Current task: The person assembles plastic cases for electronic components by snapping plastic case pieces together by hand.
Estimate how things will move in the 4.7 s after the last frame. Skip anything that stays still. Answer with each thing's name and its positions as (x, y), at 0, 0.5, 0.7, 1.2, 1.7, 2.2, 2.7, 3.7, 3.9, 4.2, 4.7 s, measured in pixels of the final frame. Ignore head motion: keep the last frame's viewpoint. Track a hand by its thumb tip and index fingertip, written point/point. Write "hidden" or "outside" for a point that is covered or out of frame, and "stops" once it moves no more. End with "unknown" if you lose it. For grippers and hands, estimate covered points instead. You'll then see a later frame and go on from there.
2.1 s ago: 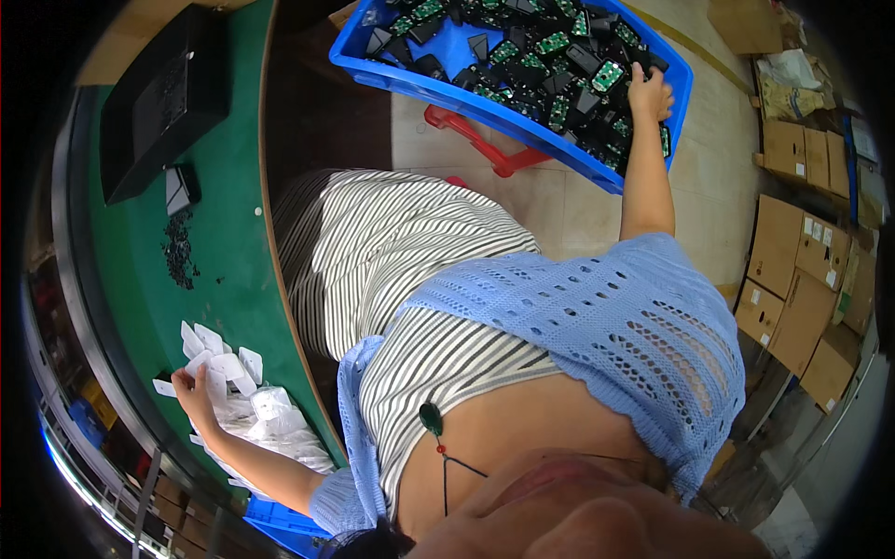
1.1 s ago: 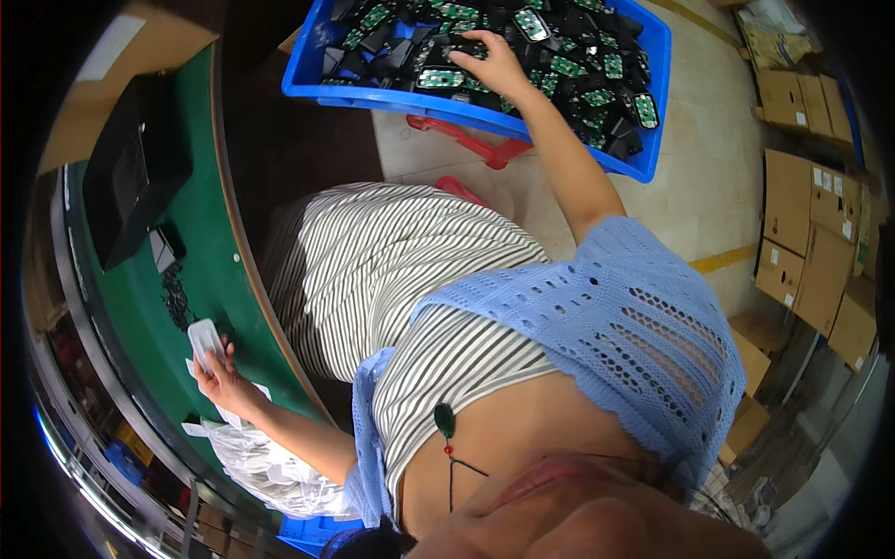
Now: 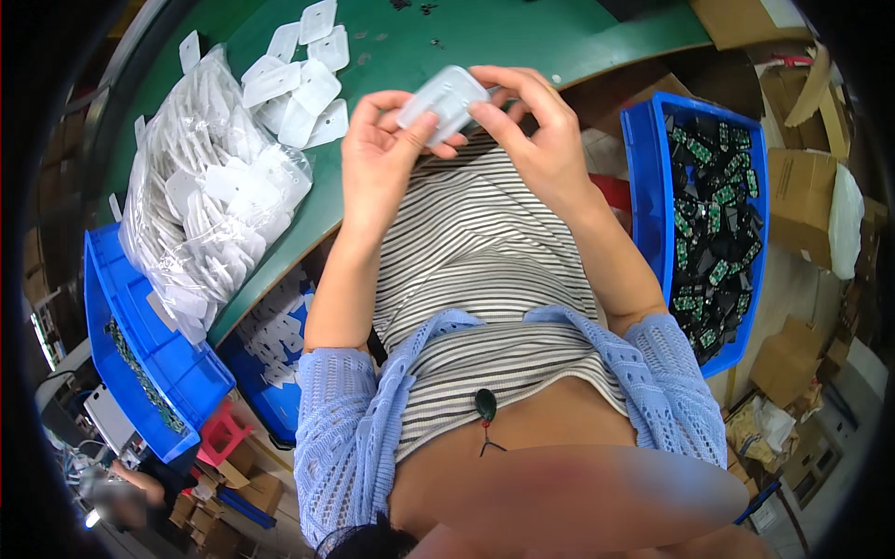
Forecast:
white translucent plastic cover: (443, 105) (390, 105) (390, 110) (418, 131) (435, 154) (439, 139) (449, 146) (456, 122) (465, 133) (473, 118) (388, 100)
small black plastic button: hidden hidden (442, 59) (426, 142) (433, 152) (434, 155) (441, 157) (453, 131) (457, 142) (460, 121) (385, 89)
left hand: (433, 114)/(418, 99) (378, 108)/(367, 96) (380, 114)/(369, 93) (423, 149)/(425, 139) (434, 162)/(432, 147) (433, 165)/(427, 155) (435, 163)/(432, 154) (441, 133)/(438, 127) (450, 144)/(446, 136) (447, 133)/(448, 122) (371, 63)/(363, 42)
right hand: (474, 108)/(478, 77) (446, 42)/(444, 21) (450, 56)/(446, 48) (435, 140)/(434, 122) (445, 148)/(451, 138) (445, 155)/(453, 149) (454, 164)/(460, 109) (464, 138)/(478, 90) (464, 149)/(475, 123) (475, 128)/(483, 110) outside

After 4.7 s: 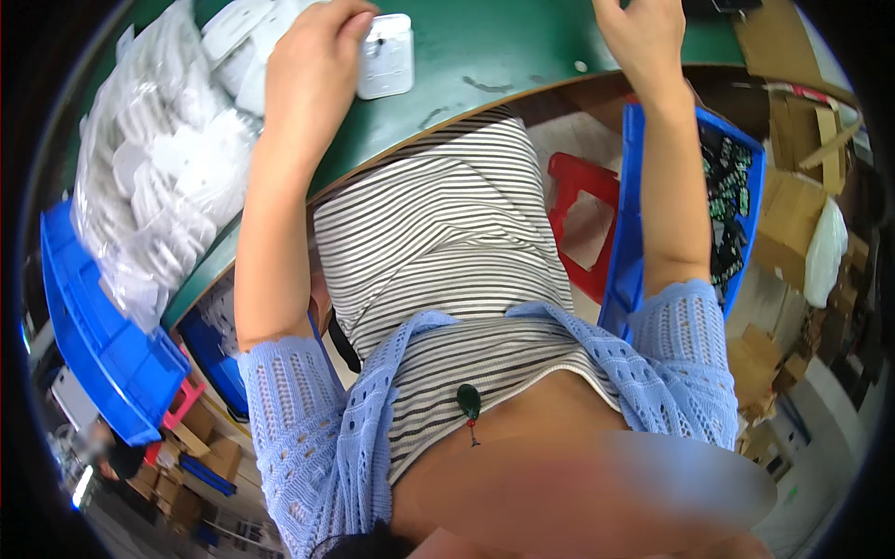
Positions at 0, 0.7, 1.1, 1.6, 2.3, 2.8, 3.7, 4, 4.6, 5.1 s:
white translucent plastic cover: (385, 56) (369, 44) (392, 37) (423, 57) hidden hidden hidden hidden hidden hidden
small black plastic button: (383, 42) (372, 37) (397, 31) (433, 55) hidden hidden hidden hidden hidden hidden
black case with green circuit board: hidden (671, 166) (706, 154) (534, 36) (439, 65) (444, 66) hidden hidden hidden hidden
left hand: (372, 10)/outside (383, 60)/(357, 17) (381, 54)/(380, 12) (403, 71)/(410, 31) (387, 78)/(424, 34) (436, 87)/(415, 41) unknown
right hand: outside (650, 161)/(670, 161) (738, 179)/(721, 143) (533, 88)/(530, 52) (476, 74)/(460, 32) (479, 54)/(461, 15) outside (501, 10)/outside (616, 72)/(624, 58) (652, 66)/(660, 57)

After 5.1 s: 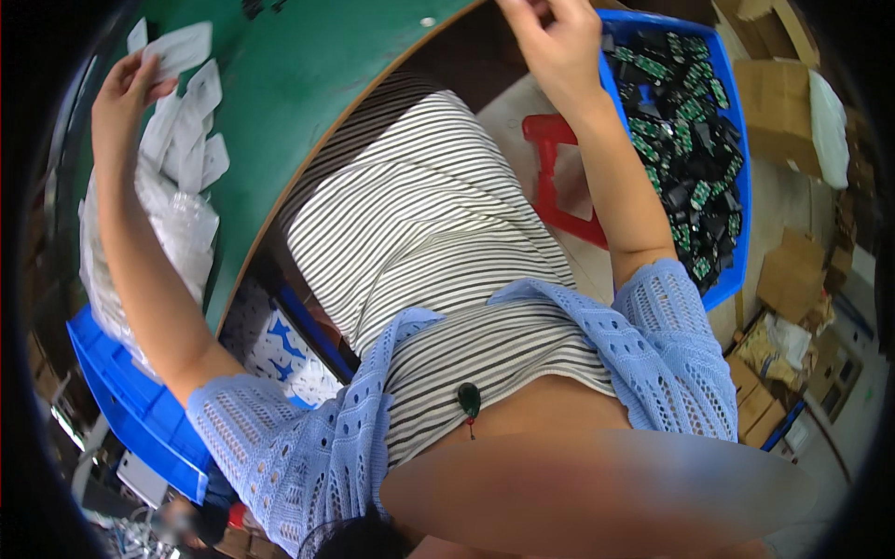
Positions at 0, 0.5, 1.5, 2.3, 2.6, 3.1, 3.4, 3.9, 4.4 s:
white translucent plastic cover: (178, 50) (291, 147) (309, 154) (331, 155) (320, 157) (305, 115) (307, 135) (316, 125) (325, 124)
left hand: (152, 57)/(153, 53) (268, 160)/(261, 146) (292, 165)/(299, 148) (316, 162)/(323, 145) (304, 162)/(311, 145) (326, 136)/(318, 115) (323, 147)/(318, 134) (319, 148)/(309, 124) (327, 151)/(328, 142)
right hand: outside outside outside outside outside (342, 111)/(327, 80) (344, 136)/(340, 116) (353, 125)/(355, 114) (351, 133)/(358, 123)

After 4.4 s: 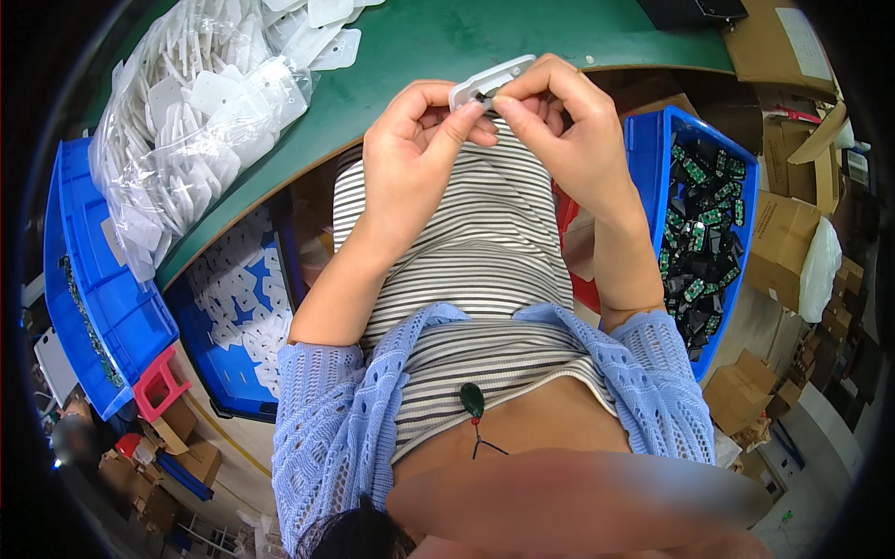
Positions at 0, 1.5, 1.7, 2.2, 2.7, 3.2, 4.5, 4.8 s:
white translucent plastic cover: (492, 82) (395, 22) (423, 16) (455, 33) (469, 37) stops
small black plastic button: (482, 96) hidden (411, 17) (449, 28) (475, 37) stops
black case with green circuit board: hidden (668, 215) (682, 202) (571, 43) (574, 33) (554, 31) (507, 84) (506, 85)
left hand: (477, 105)/(477, 98) (394, 6)/outside (431, 26)/outside (438, 51)/(432, 11) (455, 62)/(463, 22) (492, 37)/outside (518, 119)/(504, 71) (505, 94)/(487, 53)
right hand: (502, 104)/(514, 100) (657, 215)/(672, 221) (686, 200)/(691, 198) (576, 52)/(587, 9) (599, 47)/(586, 4) (599, 33)/(562, 8) (521, 96)/(526, 89) (516, 115)/(538, 47)

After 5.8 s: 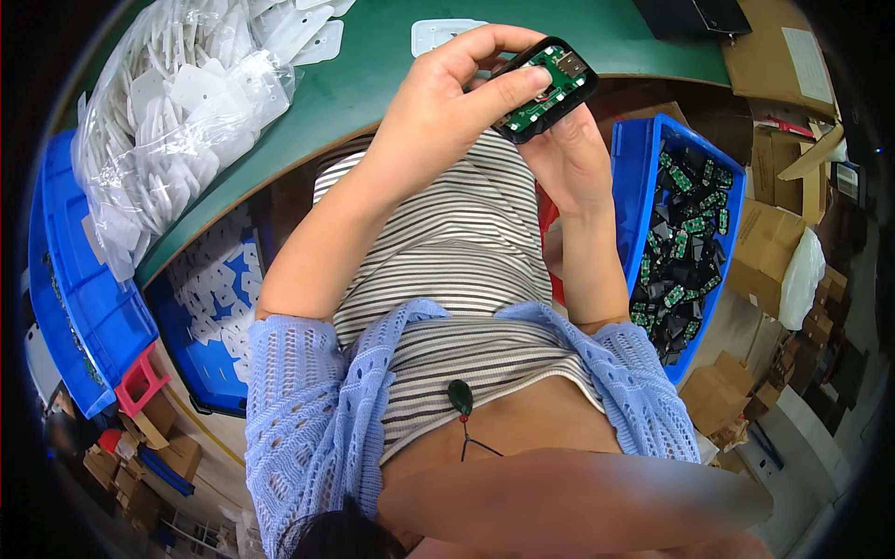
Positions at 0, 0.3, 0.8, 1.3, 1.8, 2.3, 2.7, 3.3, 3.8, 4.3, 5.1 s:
white translucent plastic cover: (446, 34) (446, 34) (445, 42) (444, 50) (444, 58) (449, 29) (453, 11) hidden hidden hidden outside
small black plastic button: (456, 34) hidden hidden hidden hidden hidden hidden hidden hidden hidden outside
black case with green circuit board: (544, 89) (557, 55) (442, 40) (457, 42) (449, 40) (446, 41) (452, 7) hidden hidden hidden outside
left hand: (547, 75)/(549, 47) (506, 44)/(504, 9) (396, 52)/(425, 7) (408, 65)/(436, 21) (389, 58)/(431, 16) (397, 62)/(430, 23) (430, 20)/outside outside outside outside outside
right hand: (565, 105)/(531, 53) (587, 75)/(544, 30) (474, 39)/(452, 7) (481, 61)/(461, 13) (474, 41)/(456, 5) (472, 48)/(461, 20) outside (504, 13)/(498, 6) (506, 13)/(500, 4) (511, 11)/(505, 4) outside

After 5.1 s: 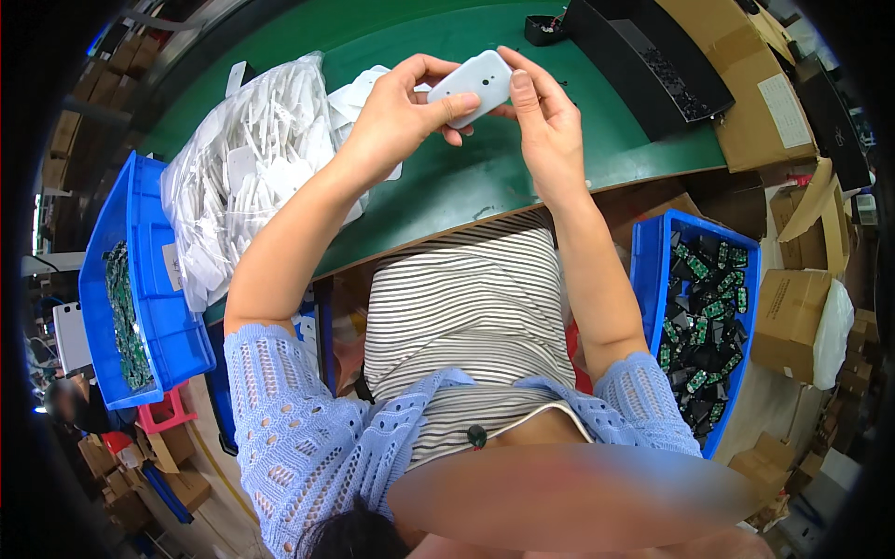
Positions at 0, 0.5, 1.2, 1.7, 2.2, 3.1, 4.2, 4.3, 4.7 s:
white translucent plastic cover: (470, 88) (487, 114) (478, 116) (473, 117) (475, 127) (461, 205) (475, 189) stops
small black plastic button: (485, 81) (504, 107) hidden hidden hidden hidden (489, 186) stops
black case with green circuit board: (475, 98) (491, 124) (485, 126) (478, 126) (480, 138) (482, 178) (560, 147) stops
left hand: (482, 93)/(467, 76) (490, 113)/(486, 86) (478, 116)/(476, 93) (473, 115)/(471, 89) (475, 126)/(476, 110) (474, 207)/(460, 140) (468, 207)/(469, 180) (469, 207)/(471, 180) (466, 200)/(474, 180)
right hand: (525, 69)/(499, 55) (525, 85)/(506, 67) (490, 104)/(485, 76) (485, 105)/(479, 73) (489, 116)/(482, 87) (498, 186)/(504, 149) (503, 186)/(500, 178) (500, 186)/(499, 179) (494, 187)/(493, 181)

